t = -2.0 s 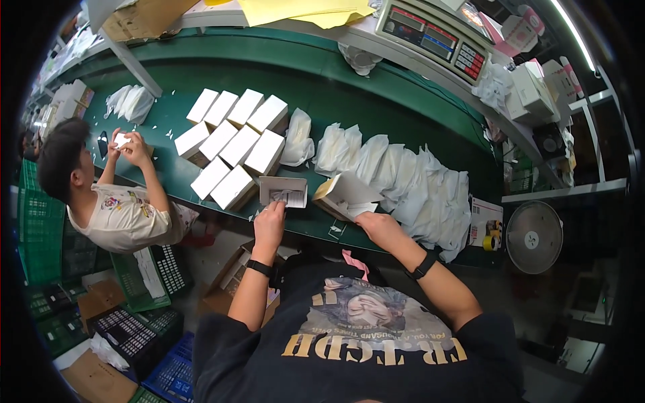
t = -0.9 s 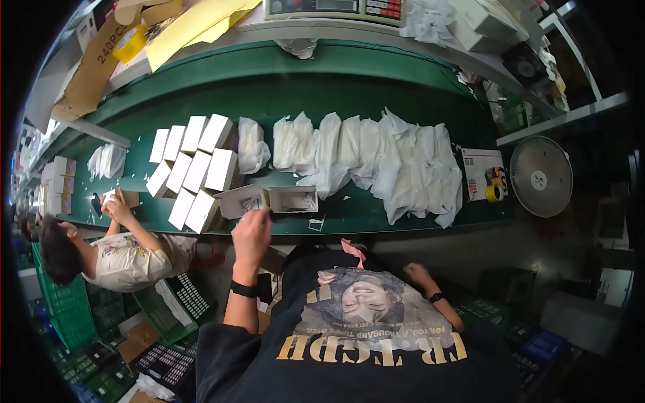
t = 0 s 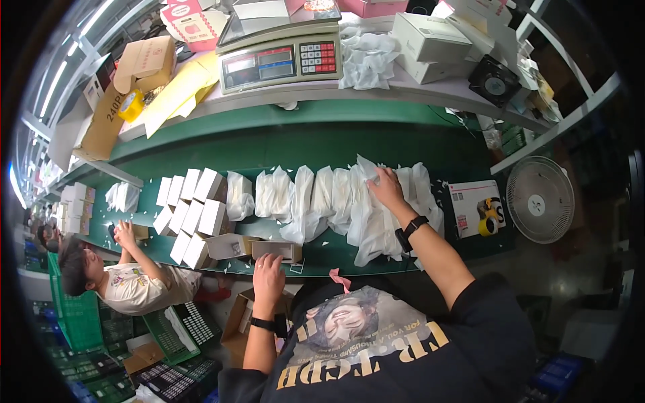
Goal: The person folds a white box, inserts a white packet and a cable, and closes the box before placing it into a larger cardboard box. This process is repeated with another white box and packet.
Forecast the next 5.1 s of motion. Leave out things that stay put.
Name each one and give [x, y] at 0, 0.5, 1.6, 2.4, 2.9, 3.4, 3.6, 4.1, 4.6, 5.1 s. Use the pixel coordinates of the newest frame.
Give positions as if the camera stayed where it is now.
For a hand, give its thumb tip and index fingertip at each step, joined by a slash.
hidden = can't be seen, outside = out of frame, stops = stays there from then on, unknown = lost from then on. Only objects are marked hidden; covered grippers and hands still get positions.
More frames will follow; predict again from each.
white plastic-wrapped packet: [302, 197] [303, 194] [314, 243] [340, 254] [328, 243] [342, 252] stops
left hand: [281, 266]/[283, 255] [293, 292]/[292, 283] [286, 262]/[282, 252] [316, 261]/[316, 254] [323, 253]/[321, 250] [333, 252]/[330, 244] [338, 254]/[335, 244] [340, 253]/[339, 246] [341, 259]/[340, 251] [338, 256]/[336, 245]
right hand: [371, 178]/[375, 169] [305, 228]/[296, 224] [343, 222]/[337, 229] [359, 259]/[363, 255] [356, 247]/[357, 236] [368, 249]/[366, 239] [364, 248]/[364, 238] [366, 252]/[366, 245] stops

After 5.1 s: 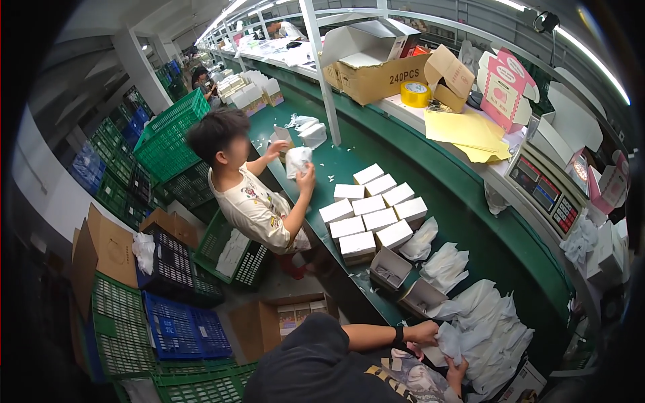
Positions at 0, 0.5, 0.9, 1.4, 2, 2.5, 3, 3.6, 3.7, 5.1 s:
white plastic-wrapped packet: [443, 347] [443, 347] [443, 344] [436, 352] [435, 355] [432, 352] [454, 353] [410, 312] [411, 309] [428, 315]
left hand: [433, 346]/[439, 338] [434, 347]/[438, 340] [435, 345]/[433, 340] [436, 339]/[445, 326] [419, 357]/[436, 343] [419, 356]/[434, 340] [431, 357]/[448, 339] [406, 299]/[407, 290] [407, 296]/[408, 287] [425, 310]/[412, 293]
right hand: [447, 358]/[451, 355] [440, 363]/[444, 353] [443, 356]/[446, 352] [444, 351]/[448, 347] [438, 369]/[454, 353] [424, 366]/[441, 349] [444, 365]/[460, 346] [428, 307]/[418, 304] [431, 303]/[419, 301] [449, 304]/[435, 303]

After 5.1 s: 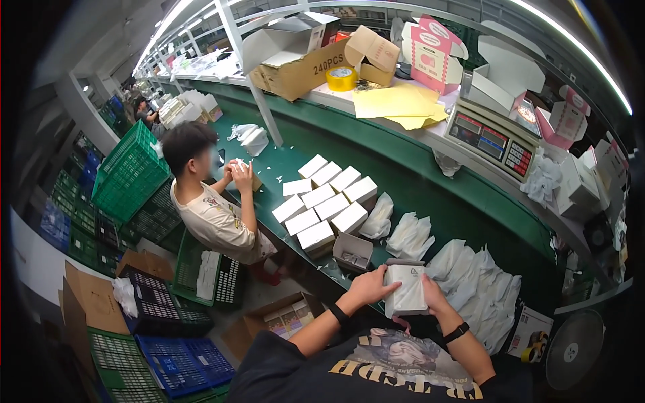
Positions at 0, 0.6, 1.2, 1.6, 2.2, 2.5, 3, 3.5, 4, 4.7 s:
white and gold product box: [405, 262] [399, 280] [407, 280] [400, 280] [402, 281] [402, 281] [404, 279] [402, 287] [405, 281] [403, 281]
white plastic-wrapped packet: [405, 288] [407, 292] [398, 286] [396, 285] [394, 285] [392, 284] hidden hidden hidden hidden
left hand: [399, 284]/[382, 271] [396, 313]/[399, 288] [388, 298]/[391, 286] [386, 302]/[387, 292] [382, 291]/[381, 291] [375, 279]/[375, 284] [391, 276]/[394, 270] [386, 261]/[384, 256] [387, 275]/[389, 280] [391, 293]/[390, 277]
right hand: [424, 273]/[409, 275] [414, 275]/[405, 283] [409, 298]/[409, 290] [397, 303]/[400, 285] [409, 289]/[405, 283] [408, 279]/[408, 268] [404, 280]/[401, 271] [420, 267]/[408, 276] [411, 271]/[404, 274] [409, 290]/[403, 276]

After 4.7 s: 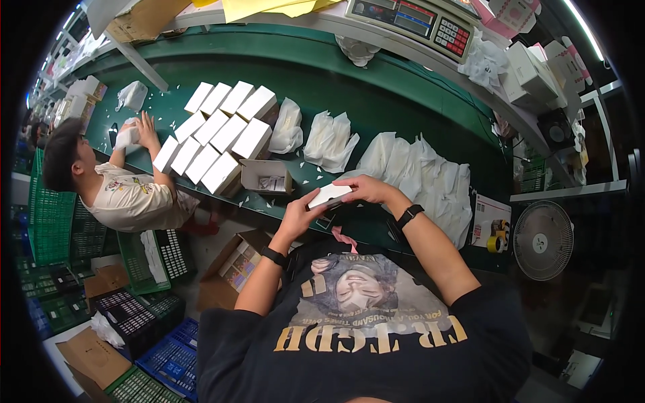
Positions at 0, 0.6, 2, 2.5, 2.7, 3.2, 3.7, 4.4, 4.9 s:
white and gold product box: [331, 197] [331, 200] [337, 201] [337, 200] [338, 195] [333, 204] [277, 283] [268, 272] [272, 267]
left hand: [324, 210]/[318, 191] [326, 214]/[324, 189] [339, 222]/[322, 186] [339, 222]/[323, 186] [342, 211]/[324, 184] [337, 221]/[317, 203] [272, 297]/[263, 289] [268, 284]/[262, 273] [269, 276]/[264, 268]
right hand: [344, 201]/[332, 186] [343, 207]/[333, 189] [337, 205]/[344, 217] [339, 199]/[346, 212] [355, 205]/[357, 217] [361, 234]/[364, 238] [365, 237]/[368, 238] [354, 215]/[365, 216] [360, 216]/[367, 221]

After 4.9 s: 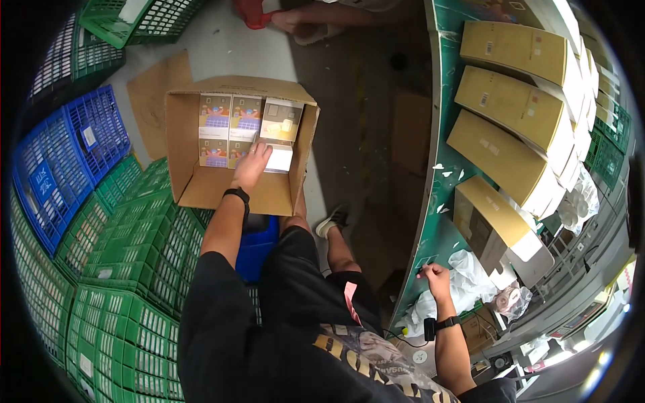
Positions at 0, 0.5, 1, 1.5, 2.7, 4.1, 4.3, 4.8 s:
white and gold product box: [276, 157] [278, 159] [277, 159] [259, 163] [285, 181] hidden hidden hidden
white and gold product box: [499, 230] [499, 230] [499, 230] [499, 230] [499, 230] [463, 270] [474, 264] [479, 264]
left hand: [260, 162]/[268, 147] [270, 156]/[277, 139] [269, 170]/[261, 151] [252, 162]/[251, 155] [281, 188]/[281, 179] [451, 259]/[452, 246] [462, 253]/[464, 239] [474, 249]/[480, 234]
right hand: [424, 265]/[422, 274] [426, 268]/[422, 276] [430, 269]/[425, 276] [431, 267]/[426, 274] [416, 247]/[411, 257] [439, 301]/[437, 294] [462, 282]/[463, 274] [481, 243]/[482, 242]

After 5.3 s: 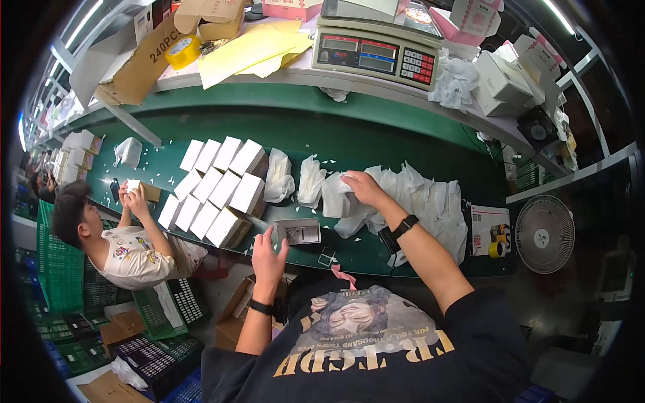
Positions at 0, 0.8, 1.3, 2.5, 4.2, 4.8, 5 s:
white plastic-wrapped packet: [336, 195] [358, 251] [354, 256] [354, 262] [343, 255] [344, 252] [344, 249]
left hand: [284, 242]/[275, 231] [350, 248]/[350, 243] [340, 259]/[345, 254] [331, 279]/[327, 278] [332, 267]/[332, 257] [339, 262]/[336, 254] [336, 260]/[333, 254]
right hand: [343, 178]/[343, 184] [371, 254]/[370, 255] [371, 268]/[374, 269] [383, 251]/[388, 253] [362, 266]/[357, 250] [361, 260]/[359, 246] [359, 261]/[357, 250]

